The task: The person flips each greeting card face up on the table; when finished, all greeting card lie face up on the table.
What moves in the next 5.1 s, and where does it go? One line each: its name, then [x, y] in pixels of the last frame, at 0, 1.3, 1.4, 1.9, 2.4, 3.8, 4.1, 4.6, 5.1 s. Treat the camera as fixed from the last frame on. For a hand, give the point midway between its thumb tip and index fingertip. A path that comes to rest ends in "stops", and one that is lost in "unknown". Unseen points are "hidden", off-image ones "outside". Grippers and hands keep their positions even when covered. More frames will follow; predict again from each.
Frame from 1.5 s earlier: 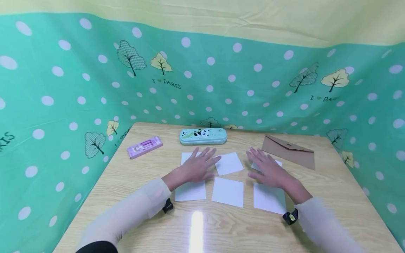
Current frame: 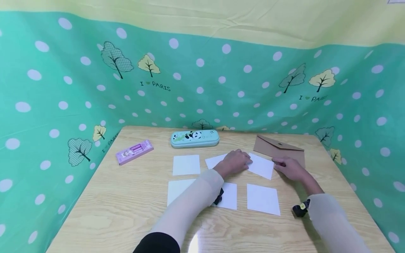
left hand: [249, 165] [249, 163] [248, 160] [246, 158] [247, 162] [245, 167] [245, 168] [249, 192] [251, 205]
right hand: [272, 163] [274, 162] [274, 161] [276, 157] [274, 163] [269, 171] [271, 173] [273, 185] [275, 193]

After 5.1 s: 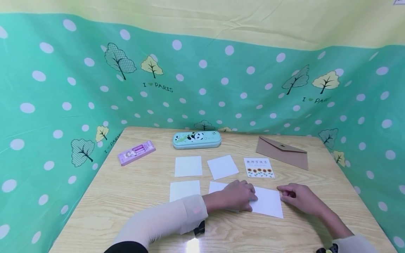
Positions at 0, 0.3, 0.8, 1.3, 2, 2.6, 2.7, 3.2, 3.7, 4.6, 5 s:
sunflower greeting card: [266, 202] [266, 202] [266, 202] [266, 203] [267, 201] [269, 190] [270, 187] [269, 189] [270, 193] [266, 193] [266, 193]
left hand: [254, 208] [254, 208] [254, 208] [254, 208] [251, 198] [252, 191] [253, 189] [254, 190] [255, 193] [249, 188] [234, 182]
right hand: [278, 195] [278, 196] [276, 196] [278, 196] [279, 193] [285, 187] [286, 188] [282, 193] [280, 198] [274, 189] [258, 173]

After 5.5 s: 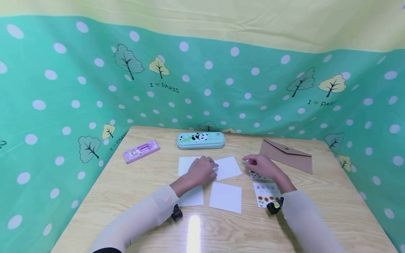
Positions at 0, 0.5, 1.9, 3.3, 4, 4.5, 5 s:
right hand: [243, 164] [233, 159] [234, 158] [240, 165] [238, 176] stops

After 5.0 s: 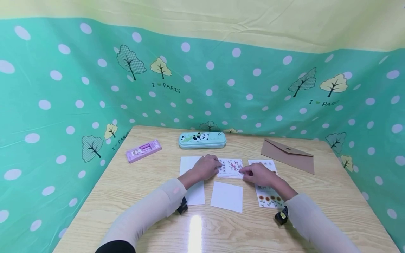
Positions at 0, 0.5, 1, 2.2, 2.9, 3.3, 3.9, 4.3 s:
sunflower greeting card: [227, 197] [227, 197] [227, 197] [227, 197] [228, 197] [228, 196] [230, 189] [231, 186]
left hand: [219, 169] [216, 172] [212, 189] [214, 197] [214, 199] [214, 197] [214, 188] [214, 188]
right hand: [239, 175] [242, 176] [241, 188] [241, 193] [241, 192] [240, 190] [241, 184] [244, 183]

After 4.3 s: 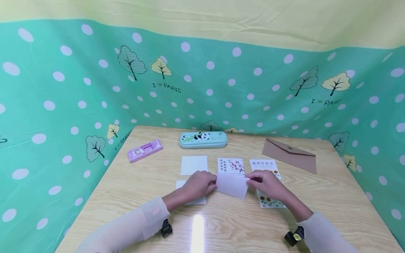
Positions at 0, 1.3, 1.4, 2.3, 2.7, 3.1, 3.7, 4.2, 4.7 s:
sunflower greeting card: [232, 186] [235, 194] stops
left hand: [214, 188] [224, 192] [224, 191] [217, 184] [205, 174] [187, 168] [180, 169] stops
right hand: [244, 183] [246, 201] [246, 201] [243, 189] [233, 179] [217, 167] [204, 158] stops

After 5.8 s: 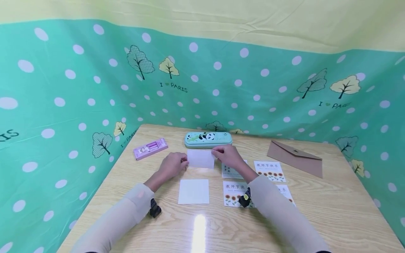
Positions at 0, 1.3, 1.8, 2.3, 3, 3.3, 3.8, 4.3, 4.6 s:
pink flower greeting card: [201, 158] [200, 168] stops
left hand: [185, 165] [188, 166] [189, 168] [188, 168] [182, 190] [181, 195] stops
right hand: [209, 153] [209, 176] [209, 176] [208, 175] [204, 185] [205, 185] [205, 186] [206, 188] [206, 189]

